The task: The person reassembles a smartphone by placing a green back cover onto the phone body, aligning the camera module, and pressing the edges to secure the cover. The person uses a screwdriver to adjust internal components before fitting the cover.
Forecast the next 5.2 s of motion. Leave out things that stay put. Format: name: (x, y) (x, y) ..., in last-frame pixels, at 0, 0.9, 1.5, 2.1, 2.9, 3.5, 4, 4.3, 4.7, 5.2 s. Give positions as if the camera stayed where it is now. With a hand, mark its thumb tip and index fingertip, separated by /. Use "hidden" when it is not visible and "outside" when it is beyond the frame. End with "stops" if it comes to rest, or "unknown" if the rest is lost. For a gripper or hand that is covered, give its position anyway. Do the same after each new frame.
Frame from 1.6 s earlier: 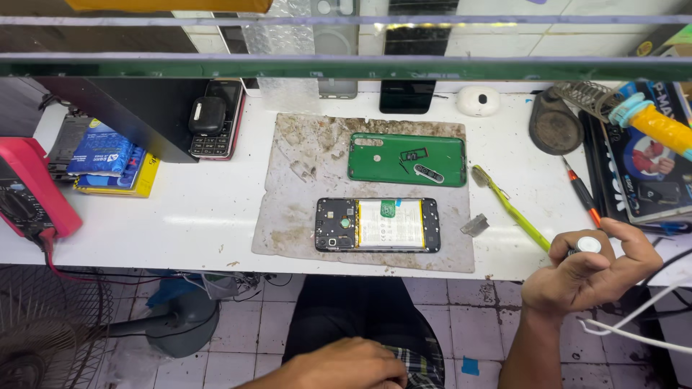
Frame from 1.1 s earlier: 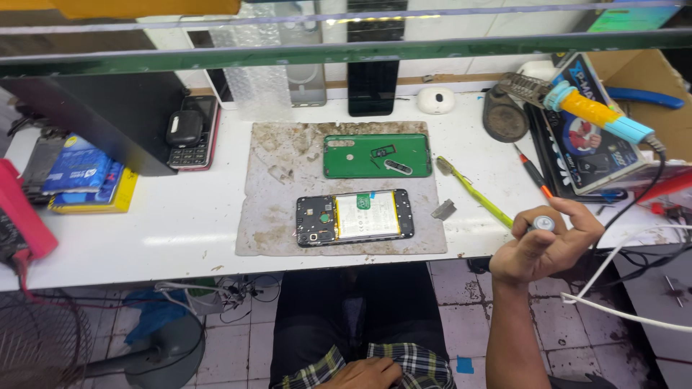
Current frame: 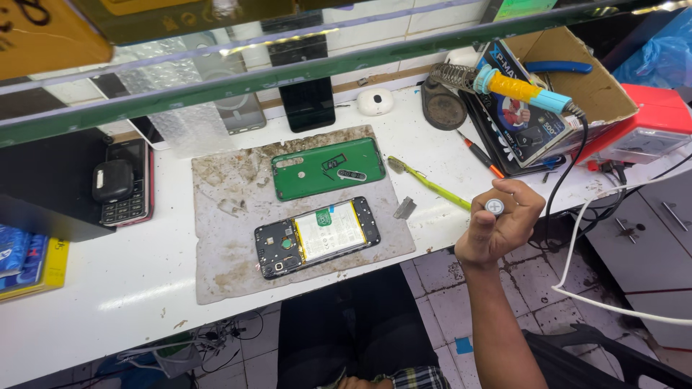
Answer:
silver precision screwdriver: (493, 207) (497, 201) (522, 204) (522, 206) (463, 207) (342, 205) (477, 280) (420, 232) (445, 228) (463, 215)
flat metal pry blade: (404, 209) (404, 209) (404, 209) (404, 209) (404, 209) (404, 209) (404, 209) (406, 208) (409, 206) (425, 193)
left hand: (411, 384)/(398, 380) (285, 368)/(279, 331) (403, 294)/(393, 253) (312, 320)/(312, 306) (356, 255)/(339, 215) (354, 250)/(335, 229) (354, 255)/(337, 226) (353, 255)/(339, 226) (351, 256)/(337, 227) (352, 260)/(338, 241)
right hand: (486, 216)/(500, 187) (507, 211)/(506, 182) (541, 212)/(519, 199) (484, 197)/(497, 222) (432, 199)/(445, 187) (348, 203)/(341, 197) (469, 273)/(438, 259) (436, 239)/(401, 210) (449, 227)/(425, 200) (444, 209)/(449, 195)

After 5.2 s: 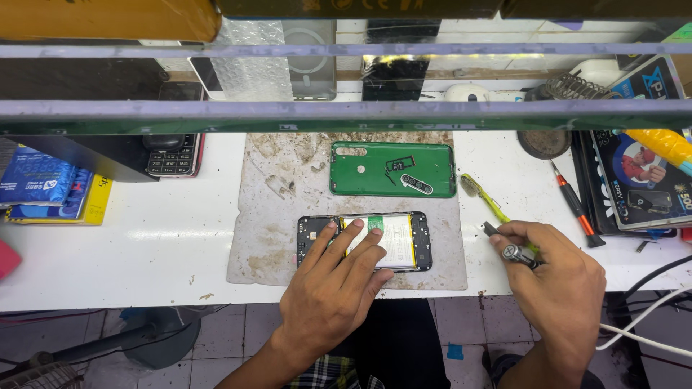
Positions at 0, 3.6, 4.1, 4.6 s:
flat metal pry blade: (490, 229) (509, 224) stops
left hand: (389, 276)/(379, 252) outside outside unknown

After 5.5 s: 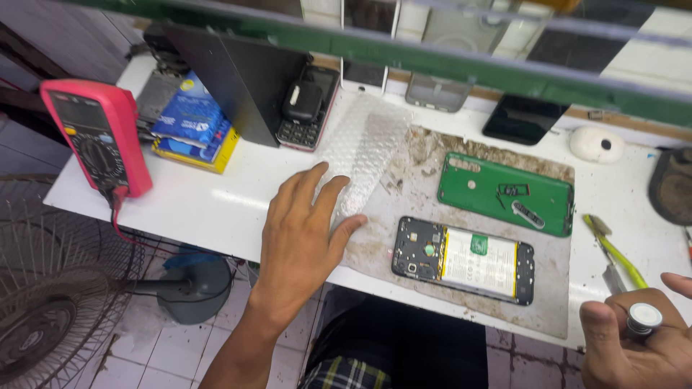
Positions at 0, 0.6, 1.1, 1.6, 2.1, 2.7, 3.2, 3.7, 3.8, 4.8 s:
silver precision screwdriver: (641, 322) (608, 290) (582, 269) (586, 270) (605, 275) (592, 256) (582, 241) (579, 245) (581, 244) (589, 274)
bubble wrap sleeve: (362, 151) (267, 148) (151, 109) (195, 106) (185, 106) stops
left hand: (361, 220)/(343, 182) (227, 211)/(206, 204) (107, 150)/(100, 140) (161, 107)/(142, 91) (247, 202)/(235, 192) (212, 161)/(178, 137) (226, 115)/(147, 48) outside outside (216, 224)/(217, 188)
right hand: (582, 295)/(600, 333) (570, 263)/(603, 261) (543, 245)/(569, 245) (544, 246)/(568, 247) (576, 263)/(602, 271) (547, 222)/(570, 226) (546, 227)/(571, 232) (534, 219)/(558, 226) (534, 218)/(558, 226) (583, 270)/(618, 252)

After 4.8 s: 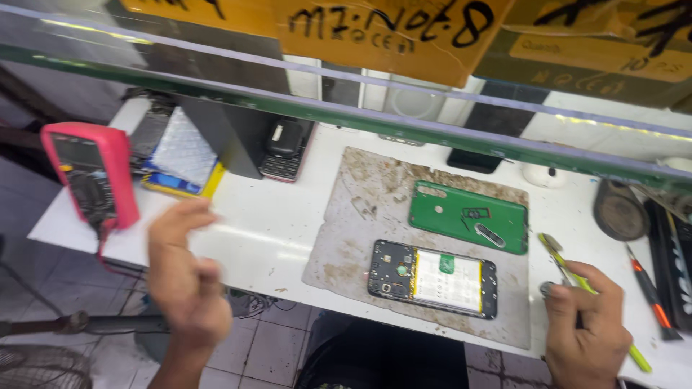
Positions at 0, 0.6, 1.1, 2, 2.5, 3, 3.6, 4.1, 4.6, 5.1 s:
green phone back cover: (468, 217) (469, 217) (469, 206) (463, 184) (363, 197) stops
silver precision screwdriver: (551, 291) (541, 242) (556, 225) (564, 201) (491, 199) (532, 229) (480, 286) (431, 307) (432, 308) (426, 279)
oval camera lens cover: (490, 234) (490, 234) (486, 222) hidden hidden (490, 225) (418, 271) (383, 285) (390, 287) (395, 283)
black SIM tray: (476, 213) (476, 213) (471, 219) (465, 210) (462, 205) stops
left hand: (209, 253)/(209, 220) (387, 312)/(372, 230) (386, 313)/(372, 231) (381, 322)/(363, 220) (381, 304)/(350, 207) (381, 297)/(351, 207) (378, 309)/(371, 237) (378, 305)/(380, 283) (378, 305)/(379, 289) (378, 317)/(385, 302)
right hand: (546, 288)/(575, 270) (531, 241)/(535, 208) (541, 224)/(550, 211) (522, 196)/(534, 188) (465, 199)/(466, 176) (508, 237)/(516, 223) (446, 288)/(442, 272) (408, 301)/(408, 283) (415, 308)/(412, 285) (430, 290)/(403, 266)

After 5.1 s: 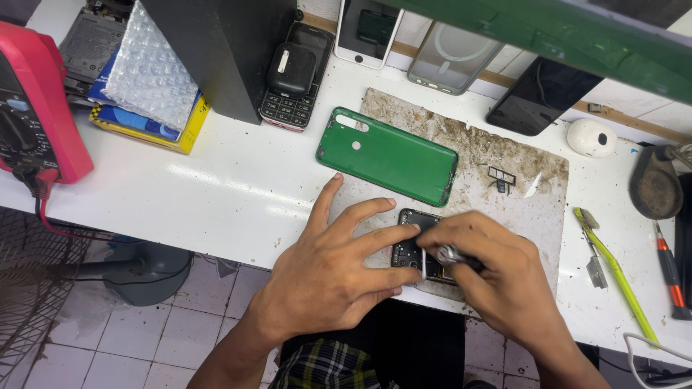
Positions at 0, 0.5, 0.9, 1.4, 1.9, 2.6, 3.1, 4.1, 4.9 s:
green phone back cover: (387, 157) (387, 157) (387, 157) (387, 157) (387, 157) (387, 157) (387, 157) (383, 245) (404, 269)
silver precision screwdriver: (454, 256) (458, 299) (460, 284) (459, 291) (519, 272) hidden hidden (570, 222) (570, 222)
left hand: (400, 297)/(411, 283) (393, 269)/(400, 249) (394, 279)/(400, 268) (397, 287)/(400, 274) (404, 305)/(409, 273) (400, 284)/(402, 240) (371, 227)/(373, 201) (392, 305)/(301, 148) (425, 322)/(382, 164)
right hand: (455, 268)/(429, 241) (434, 285)/(438, 264) (429, 285)/(432, 262) (436, 282)/(438, 259) (502, 275)/(506, 251) (532, 197)/(532, 184) (495, 178)/(505, 152) (440, 298)/(465, 229) (499, 185)/(498, 175)

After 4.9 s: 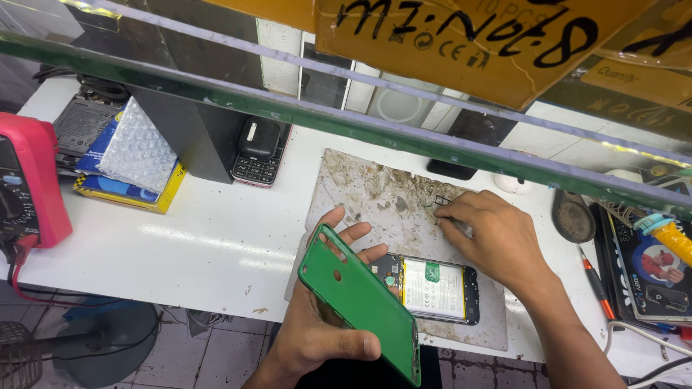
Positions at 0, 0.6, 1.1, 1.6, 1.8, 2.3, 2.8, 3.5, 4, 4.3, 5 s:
green phone back cover: (360, 303) (362, 306) (360, 305) (316, 226) (331, 196) (336, 189) (344, 197) stops
left hand: (374, 345)/(338, 212) (379, 357)/(345, 216) (374, 355)/(339, 216) (325, 241)/(277, 162) (330, 201)/(269, 148) (321, 205)/(279, 146) (395, 285)/(374, 246) (394, 276)/(380, 253) (392, 285)/(384, 262) stops
right hand: (443, 223)/(442, 215) (486, 214)/(493, 193) (459, 228)/(471, 214) (438, 291)/(443, 268) (433, 285)/(439, 262) (429, 325)/(424, 278) (427, 323)/(443, 280) (425, 329)/(437, 275) (434, 311)/(449, 269) (498, 251)/(493, 235) (531, 297)/(546, 291)

